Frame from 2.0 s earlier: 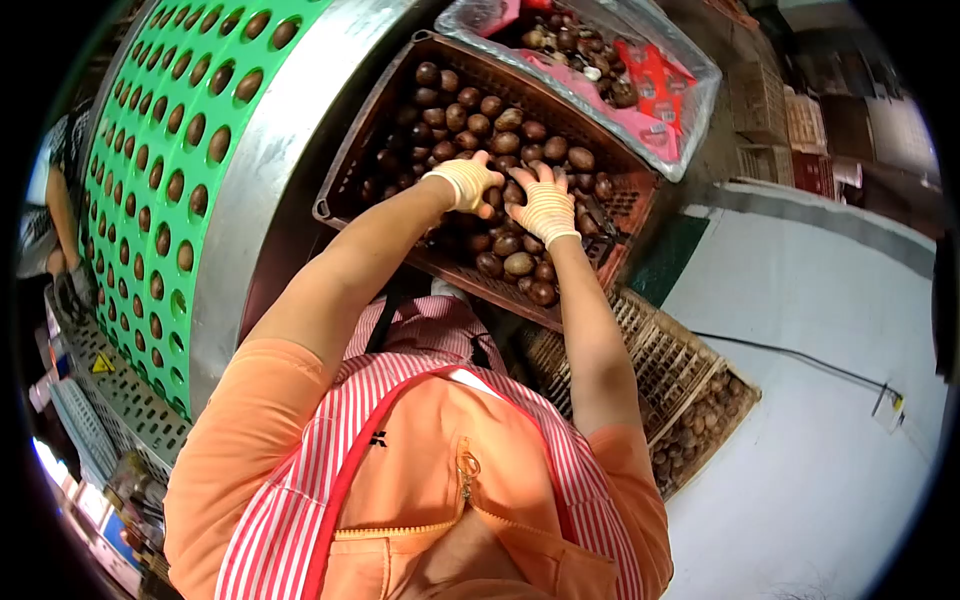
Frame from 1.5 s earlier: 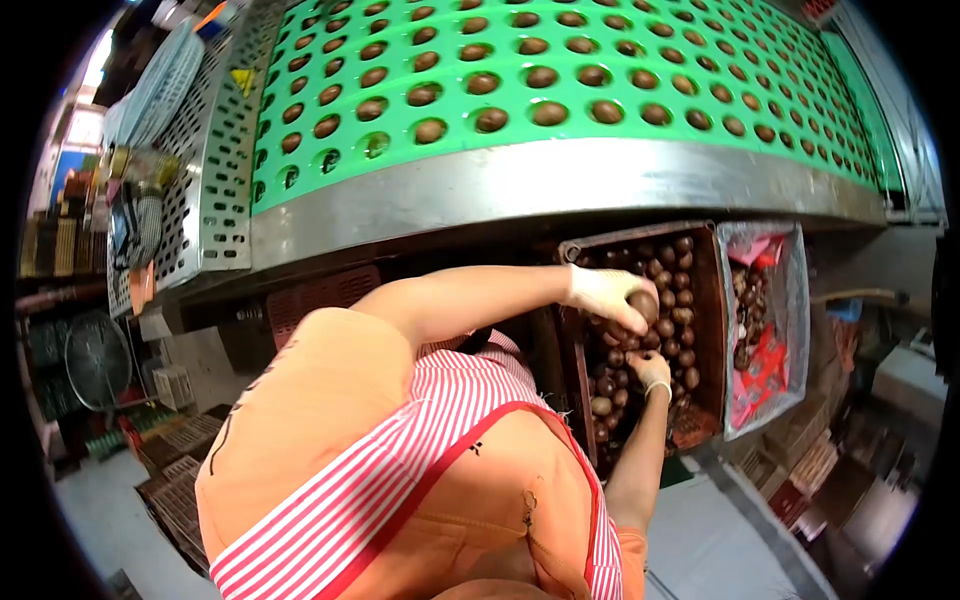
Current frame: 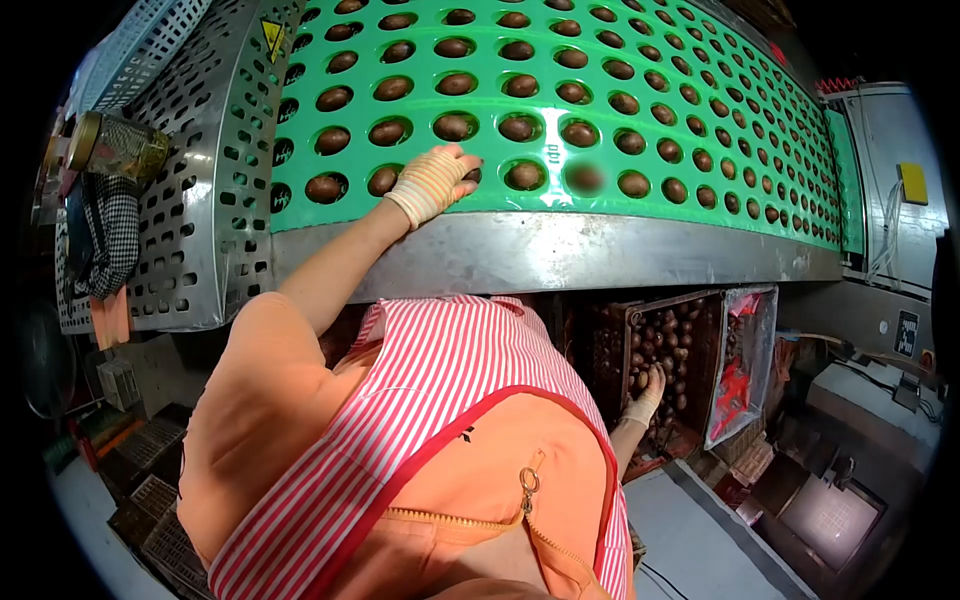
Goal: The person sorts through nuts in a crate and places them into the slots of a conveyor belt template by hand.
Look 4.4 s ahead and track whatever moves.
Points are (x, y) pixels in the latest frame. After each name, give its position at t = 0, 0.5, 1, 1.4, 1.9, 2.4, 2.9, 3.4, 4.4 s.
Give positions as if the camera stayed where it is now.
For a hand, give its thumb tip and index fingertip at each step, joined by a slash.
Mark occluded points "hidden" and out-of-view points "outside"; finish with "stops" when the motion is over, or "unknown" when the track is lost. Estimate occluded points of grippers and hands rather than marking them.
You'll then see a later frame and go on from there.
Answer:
handful of brown nuts: (470, 175) (393, 180) (326, 164) hidden hidden hidden hidden hidden hidden
handful of brown nuts: hidden hidden hidden hidden hidden (631, 383) (660, 367) (598, 183) hidden
handful of brown nuts: hidden (661, 380) (663, 401) (650, 453) (652, 426) (638, 401) (655, 396) (663, 204) (585, 62)
left hand: (473, 185)/(473, 165) (389, 184)/(381, 169) (314, 174)/(327, 145) (661, 324)/(670, 298) (613, 385)/(623, 365) (622, 399)/(634, 379) (680, 370)/(676, 360) (609, 185)/(604, 169) (542, 57)/(556, 44)
right hand: (656, 364)/(657, 361) (661, 372)/(672, 371) (669, 393)/(674, 393) (652, 445)/(661, 443) (651, 427)/(658, 419) (624, 412)/(636, 396) (650, 394)/(649, 384) (646, 210)/(661, 191) (601, 71)/(595, 51)

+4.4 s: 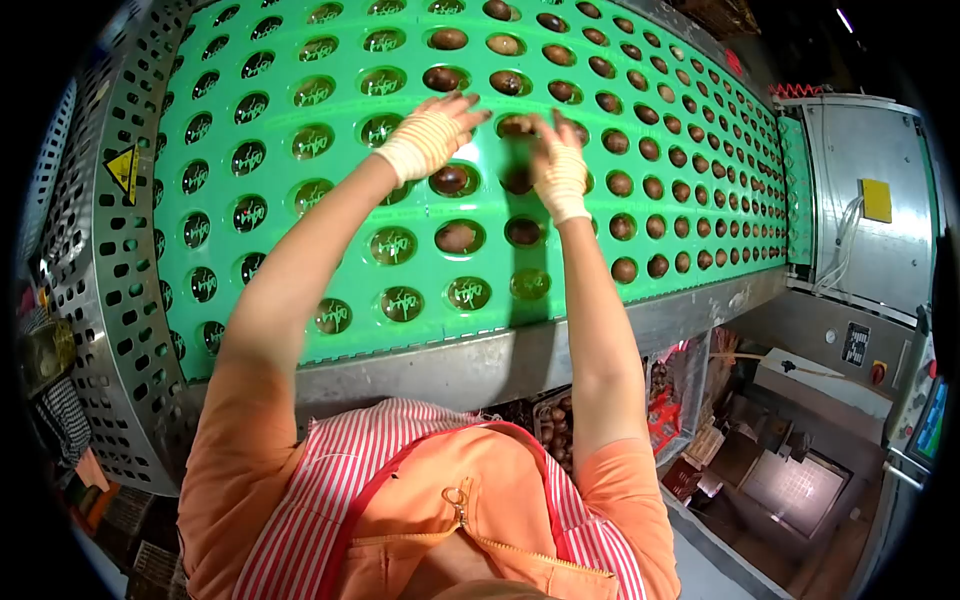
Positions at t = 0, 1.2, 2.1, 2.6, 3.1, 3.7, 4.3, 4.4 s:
handful of brown nuts: hidden hidden (588, 415) (585, 416) (612, 453) (499, 389) (333, 219) (340, 197)
handful of brown nuts: hidden hidden (567, 459) (558, 464) (562, 458) (563, 440) (452, 252) (452, 217)
left hand: (465, 132)/(483, 111) (604, 445)/(616, 427) (577, 432)/(590, 411) (568, 436)/(580, 418) (601, 466)/(611, 451) (497, 425)/(501, 383) (335, 244)/(323, 198) (335, 222)/(331, 178)
right hand: (539, 144)/(534, 115) (558, 464)/(576, 443) (561, 465)/(569, 455) (551, 472)/(561, 456) (553, 460)/(555, 453) (553, 442)/(566, 431) (429, 277)/(448, 235) (429, 247)/(447, 204)

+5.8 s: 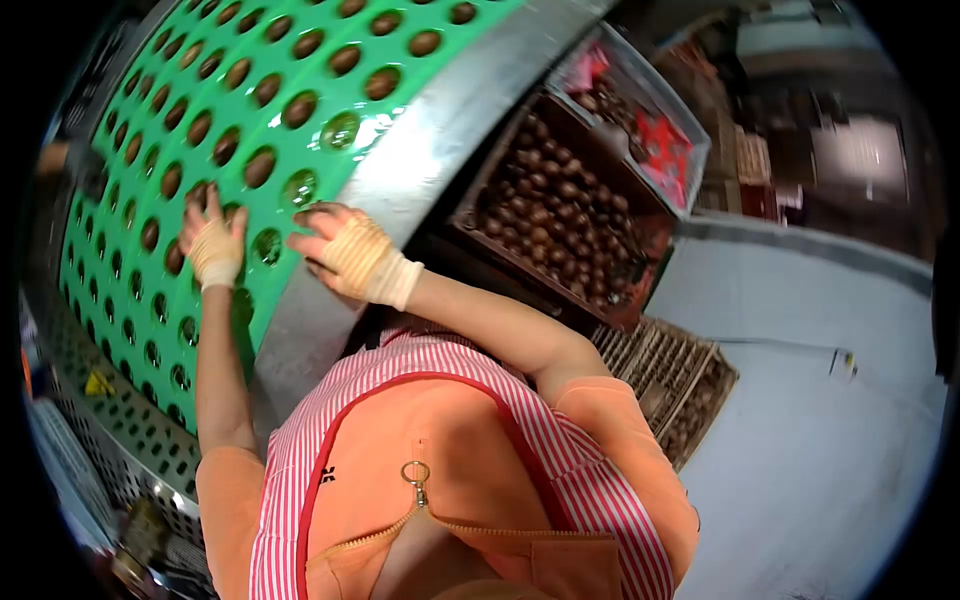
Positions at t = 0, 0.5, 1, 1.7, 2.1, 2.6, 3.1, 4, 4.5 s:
handful of brown nuts: hidden hidden (508, 180) (523, 204) (567, 235) (422, 243) (178, 386) (123, 344) hidden
handful of brown nuts: hidden hidden (565, 211) (547, 223) (573, 248) (466, 244) (171, 341) hidden hidden
left hand: (238, 210)/(212, 183) (494, 198)/(503, 170) (517, 202)/(514, 171) (518, 231)/(527, 207) (569, 261)/(571, 224) (453, 270)/(438, 220) (187, 376)/(171, 379) (120, 347)/(111, 340) (170, 324)/(144, 320)
right hand: (317, 266)/(293, 245) (567, 209)/(574, 185) (561, 230)/(557, 208) (554, 237)/(540, 226) (562, 267)/(561, 229) (443, 264)/(432, 221) (189, 351)/(160, 344) (133, 283)/(117, 277) (240, 293)/(222, 271)

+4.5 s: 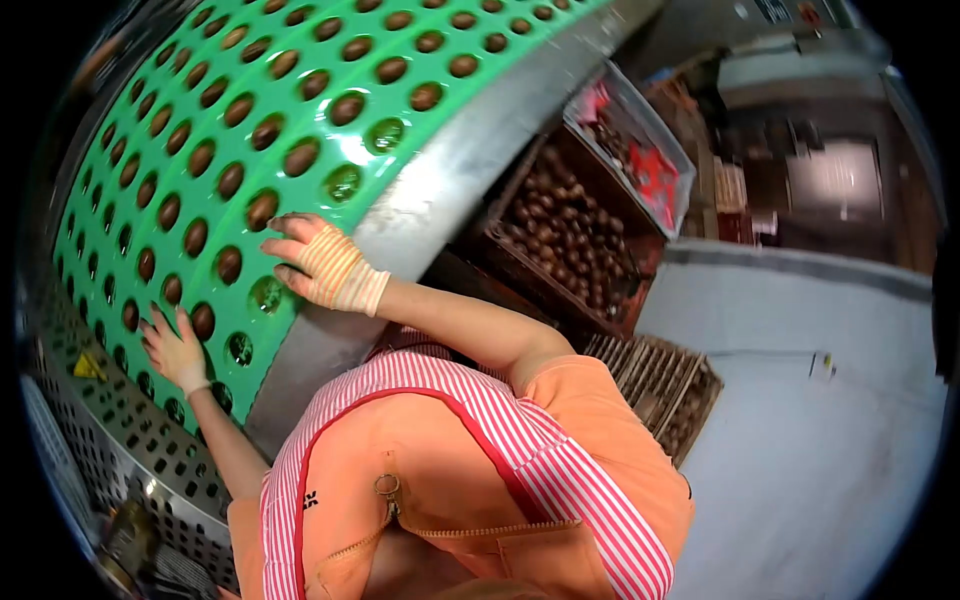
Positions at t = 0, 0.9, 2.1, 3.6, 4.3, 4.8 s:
handful of brown nuts: hidden hidden (525, 209) (237, 343) (221, 391) (238, 348)
handful of brown nuts: hidden (613, 224) (573, 228) (305, 231) hidden hidden
left hand: (179, 311)/(150, 304) (549, 209)/(557, 181) (520, 224)/(525, 214) (247, 351)/(218, 324) (231, 402)/(211, 381) (244, 365)/(228, 346)
right hand: (284, 276)/(269, 249) (605, 216)/(613, 217) (569, 243)/(564, 234) (330, 218)/(300, 222) (356, 190)/(326, 174) (324, 241)/(306, 214)

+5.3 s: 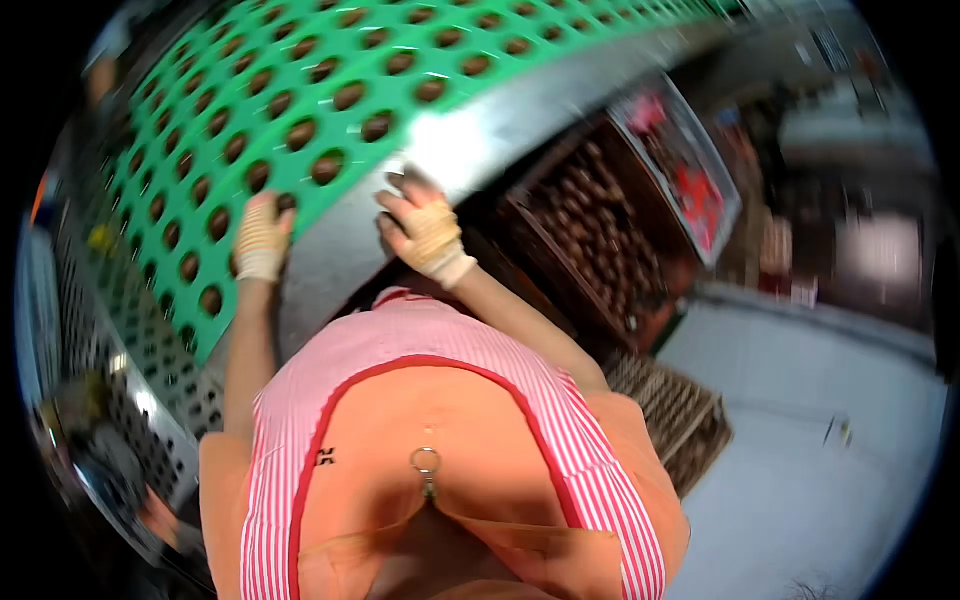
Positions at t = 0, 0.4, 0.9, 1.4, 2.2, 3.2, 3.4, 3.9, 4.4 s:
handful of brown nuts: (283, 206) (326, 168) hidden hidden hidden hidden hidden hidden hidden
handful of brown nuts: hidden hidden hidden hidden (575, 232) hidden hidden (613, 209) (347, 177)
handful of brown nuts: hidden hidden hidden hidden (602, 288) (604, 279) (607, 285) (644, 210) (411, 157)
left hand: (289, 210)/(279, 200) (326, 177)/(322, 163) (429, 194)/(419, 164) (570, 250)/(586, 234) (561, 241)/(573, 232) (572, 264)/(565, 246) (565, 266)/(561, 247) (631, 233)/(632, 217) (336, 168)/(363, 160)
right hand: (383, 221)/(381, 196) (606, 267)/(618, 252) (618, 298)/(631, 287) (606, 290)/(622, 288) (600, 305)/(594, 282) (587, 298)/(592, 281) (597, 282)/(608, 273) (639, 204)/(642, 194) (411, 135)/(422, 148)

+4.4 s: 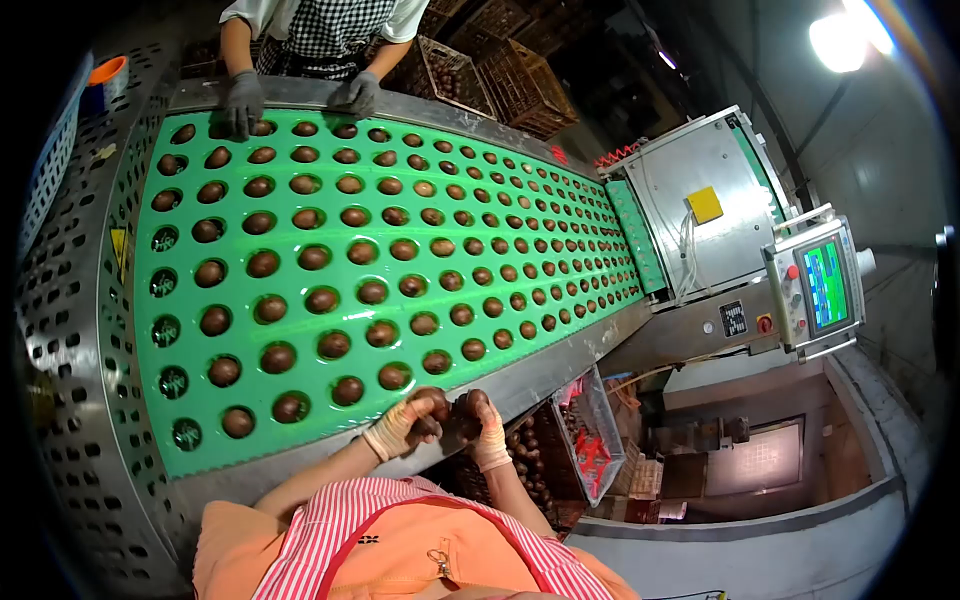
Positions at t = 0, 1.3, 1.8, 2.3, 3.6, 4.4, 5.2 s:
handful of brown nuts: (429, 409) (363, 422) (402, 320) (379, 244) hidden hidden hidden
handful of brown nuts: (470, 412) (443, 416) (460, 304) (422, 244) hidden hidden hidden
left hand: (429, 402)/(441, 401) (380, 439)/(364, 408) (411, 340)/(404, 316) (383, 232)/(377, 226) (422, 324)/(408, 277) (522, 461)/(523, 451) (483, 471)/(491, 457)
right hand: (481, 401)/(475, 407) (440, 435)/(429, 411) (454, 299)/(446, 291) (419, 250)/(413, 235) (463, 411)/(475, 389) (538, 492)/(537, 488) (502, 492)/(500, 477)

